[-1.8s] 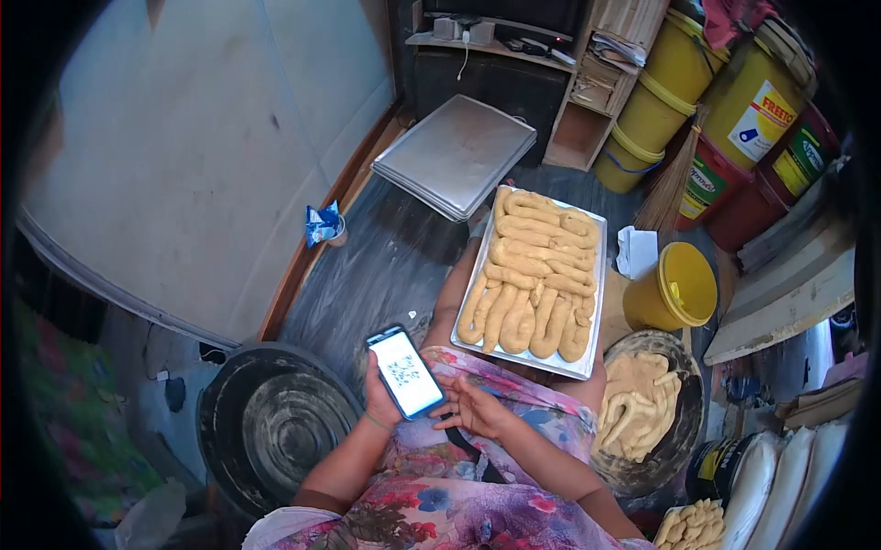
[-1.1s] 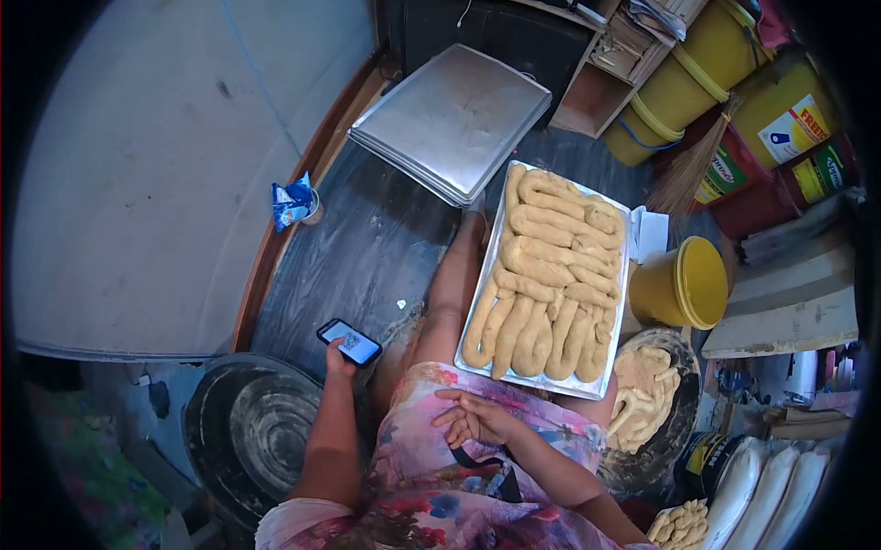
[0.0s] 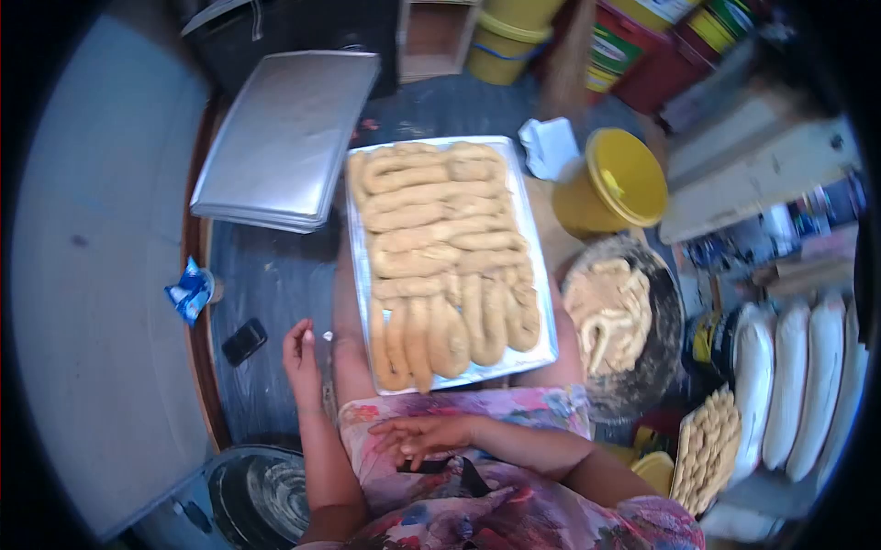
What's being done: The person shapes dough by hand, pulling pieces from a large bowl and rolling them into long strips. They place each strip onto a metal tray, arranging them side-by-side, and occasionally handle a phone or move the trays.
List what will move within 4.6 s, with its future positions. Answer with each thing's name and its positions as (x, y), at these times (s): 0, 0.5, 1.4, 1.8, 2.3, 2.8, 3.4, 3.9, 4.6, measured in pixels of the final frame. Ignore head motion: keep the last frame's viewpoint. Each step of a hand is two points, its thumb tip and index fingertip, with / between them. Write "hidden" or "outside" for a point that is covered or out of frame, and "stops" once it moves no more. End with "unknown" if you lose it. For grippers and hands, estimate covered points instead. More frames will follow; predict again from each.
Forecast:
long dough strip: hidden (610, 333) (602, 332) (603, 327) (611, 332) (642, 332) (684, 314) (611, 333) (683, 327)
left hand: (307, 333)/(306, 322) (566, 417)/(568, 400) (614, 321)/(613, 318) (617, 318)/(616, 317) (617, 322)/(617, 320) (611, 328)/(611, 325) (611, 323)/(604, 314) (620, 324)/(613, 313) (617, 328)/(615, 322)
right hand: (404, 452)/(375, 433) (619, 318)/(612, 311) (588, 345)/(575, 340) (591, 329)/(590, 328) (564, 367)/(568, 349) (631, 341)/(625, 334) (643, 321)/(644, 306) (590, 344)/(600, 337) (645, 333)/(655, 313)

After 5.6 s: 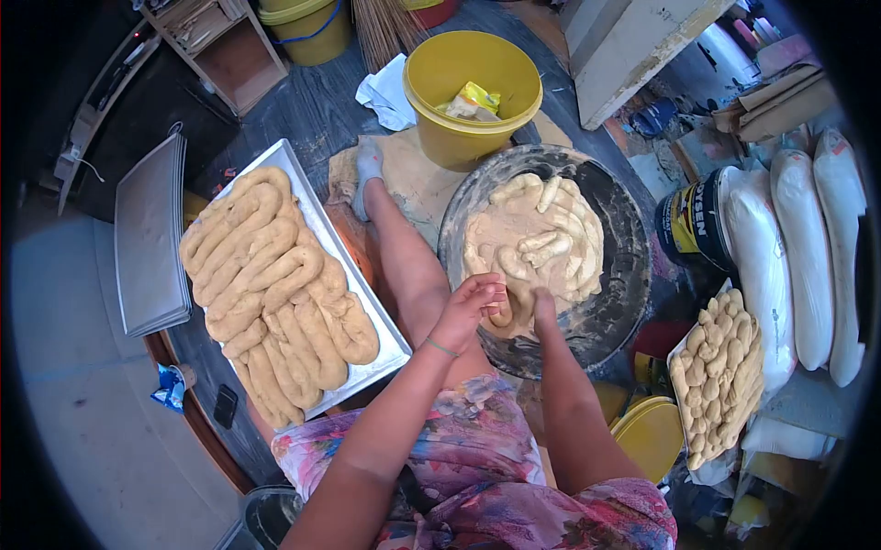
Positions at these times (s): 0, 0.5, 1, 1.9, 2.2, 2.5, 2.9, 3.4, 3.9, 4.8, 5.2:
dough strip: (515, 267) (571, 213) (516, 276) (524, 278) (550, 210) (511, 268) (504, 243) (508, 236) (482, 236) (564, 321) (573, 290)
left hand: (491, 289)/(498, 279) (491, 289)/(497, 280) (496, 286)/(503, 278) (494, 285)/(503, 277) (496, 283)/(503, 275) (500, 285)/(507, 278) (499, 284)/(507, 278) (499, 283)/(509, 275) (496, 281)/(507, 274) (560, 369)/(557, 326) (607, 358)/(601, 333)
right hand: (535, 289)/(529, 290) (597, 264)/(583, 251) (537, 281)/(555, 278) (532, 263)/(524, 253) (569, 221)/(547, 200) (531, 308)/(517, 313) (500, 283)/(516, 260) (494, 257)/(521, 243) (481, 241)/(488, 230) (568, 313)/(562, 312) (551, 367)/(572, 308)

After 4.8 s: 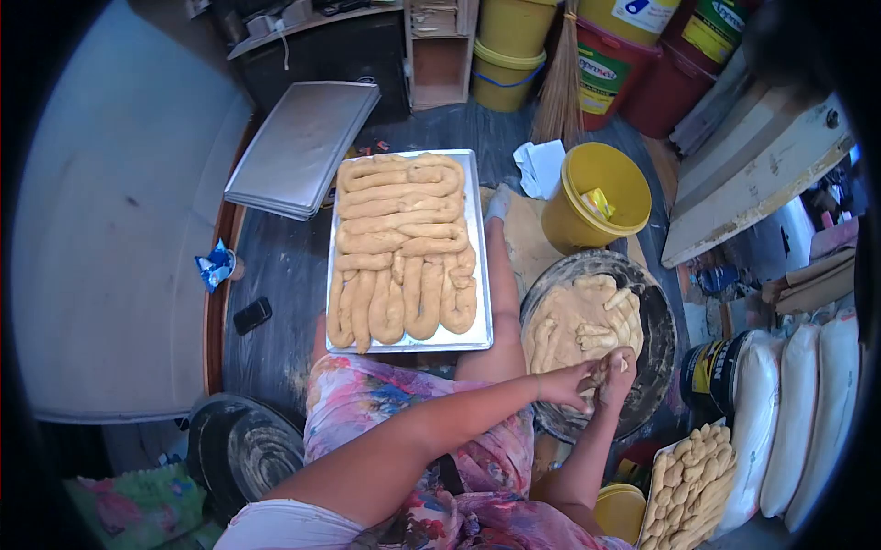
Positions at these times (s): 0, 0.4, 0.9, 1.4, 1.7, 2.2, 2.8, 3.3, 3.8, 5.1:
dough strip: (606, 371) (630, 334) (522, 294) (457, 257) (425, 264) (406, 276) stops
long dough strip: (542, 344) (542, 344) (542, 344) (542, 344) (542, 344) (542, 344) (542, 344) (553, 344) (549, 371) (653, 400)
left hand: (592, 401)/(600, 372) (644, 370)/(643, 357) (440, 257)/(430, 239) (410, 269)/(400, 257) (397, 283)/(408, 274) (348, 281)/(344, 264) (415, 296)/(403, 257) (531, 326)/(530, 282) (579, 337)/(584, 314) (581, 377)/(573, 366)
right hand: (619, 354)/(613, 356) (604, 372)/(626, 346) (595, 332)/(594, 317) (521, 247)/(526, 239) (429, 280)/(439, 257) (449, 286)/(454, 257) unknown

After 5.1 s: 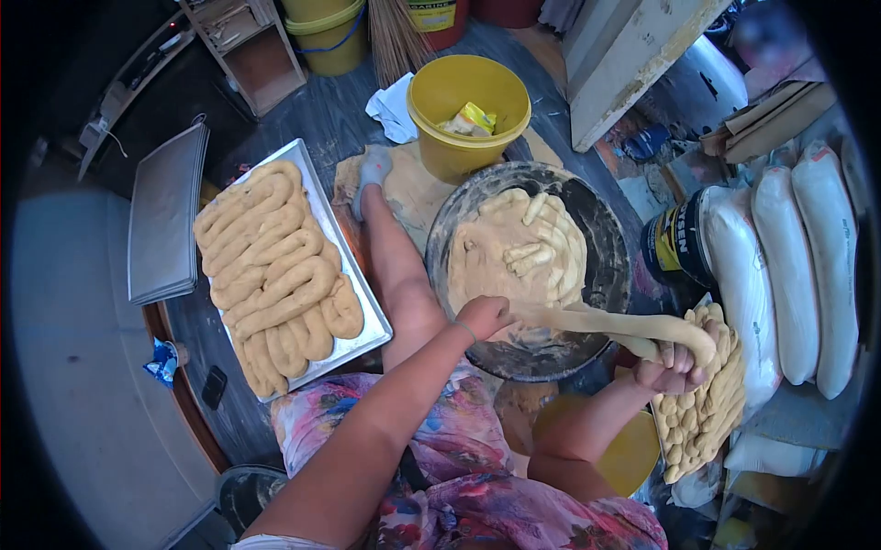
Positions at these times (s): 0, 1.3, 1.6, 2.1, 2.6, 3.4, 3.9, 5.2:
long dough strip: (606, 323) (318, 321) (351, 336) (330, 304) (278, 332) (289, 336) (282, 337) (299, 334)
left hand: (514, 322)/(500, 312) (138, 276)/(145, 294) (226, 344)/(222, 347) (230, 346)/(220, 342) (259, 380)/(248, 353) (275, 376)/(259, 351) (242, 340)/(226, 332) (500, 318)/(491, 293)
right hand: (699, 372)/(712, 337) (525, 310)/(530, 299) (533, 255)/(524, 253) (474, 218)/(466, 217) (310, 345)/(301, 297) (317, 331)/(323, 282) (290, 351)/(281, 305) (518, 297)/(539, 286)

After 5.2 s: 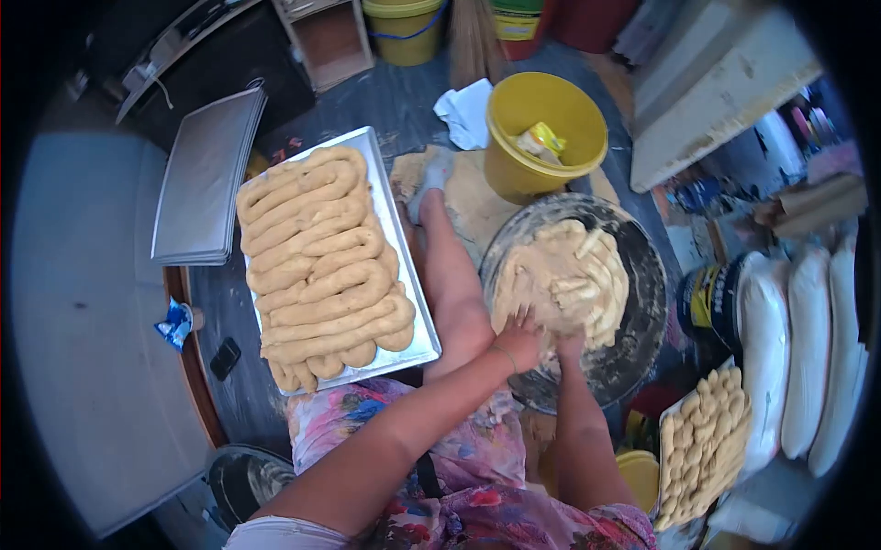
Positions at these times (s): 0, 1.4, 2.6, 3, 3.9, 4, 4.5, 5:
dough strip: (540, 316) (538, 327) (525, 332) (533, 354) (528, 288) (492, 266) (270, 255) (270, 266)
left hand: (544, 352)/(539, 324) (536, 285)/(526, 276) (533, 285)/(523, 274) (546, 334)/(547, 302) (524, 199)/(504, 190) (435, 153)/(421, 163) (241, 159)/(237, 173) (250, 170)/(241, 175)
right hand: (556, 328)/(578, 320) (565, 334)/(588, 331) (489, 340)/(503, 324) (532, 347)/(531, 336) (537, 345)/(544, 344) (539, 337)/(549, 322) (289, 361)/(282, 324) (283, 376)/(267, 347)

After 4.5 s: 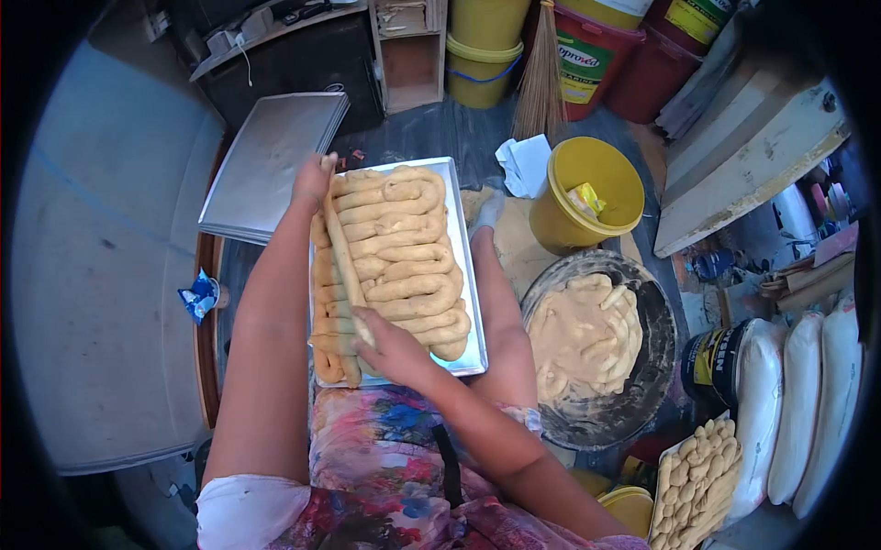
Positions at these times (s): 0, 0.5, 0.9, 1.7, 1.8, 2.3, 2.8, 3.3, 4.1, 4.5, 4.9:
dough strip: (341, 250) (335, 261) (327, 250) (327, 265) stops
short dough strip: hidden hidden hidden hidden hidden (555, 325) (566, 352) (614, 359) (623, 384) (607, 383) (626, 403)
left hand: (335, 154)/(323, 165) (336, 167)/(324, 170) (353, 282)/(348, 258) (585, 349)/(584, 332) (580, 358)/(581, 343) (574, 325)/(573, 318) (565, 320)/(563, 315) (604, 399)/(612, 363) (591, 376)/(599, 367) (577, 385)/(580, 375) (617, 407)/(627, 400)
right hand: (359, 347)/(357, 312) (338, 364)/(329, 333) (345, 373)/(333, 337) (557, 375)/(565, 370) (551, 375)/(558, 370) (540, 322)/(547, 314) (576, 354)/(568, 346) (631, 354)/(629, 341) (621, 395)/(641, 376) (616, 396)/(623, 384) (598, 405)/(610, 386)

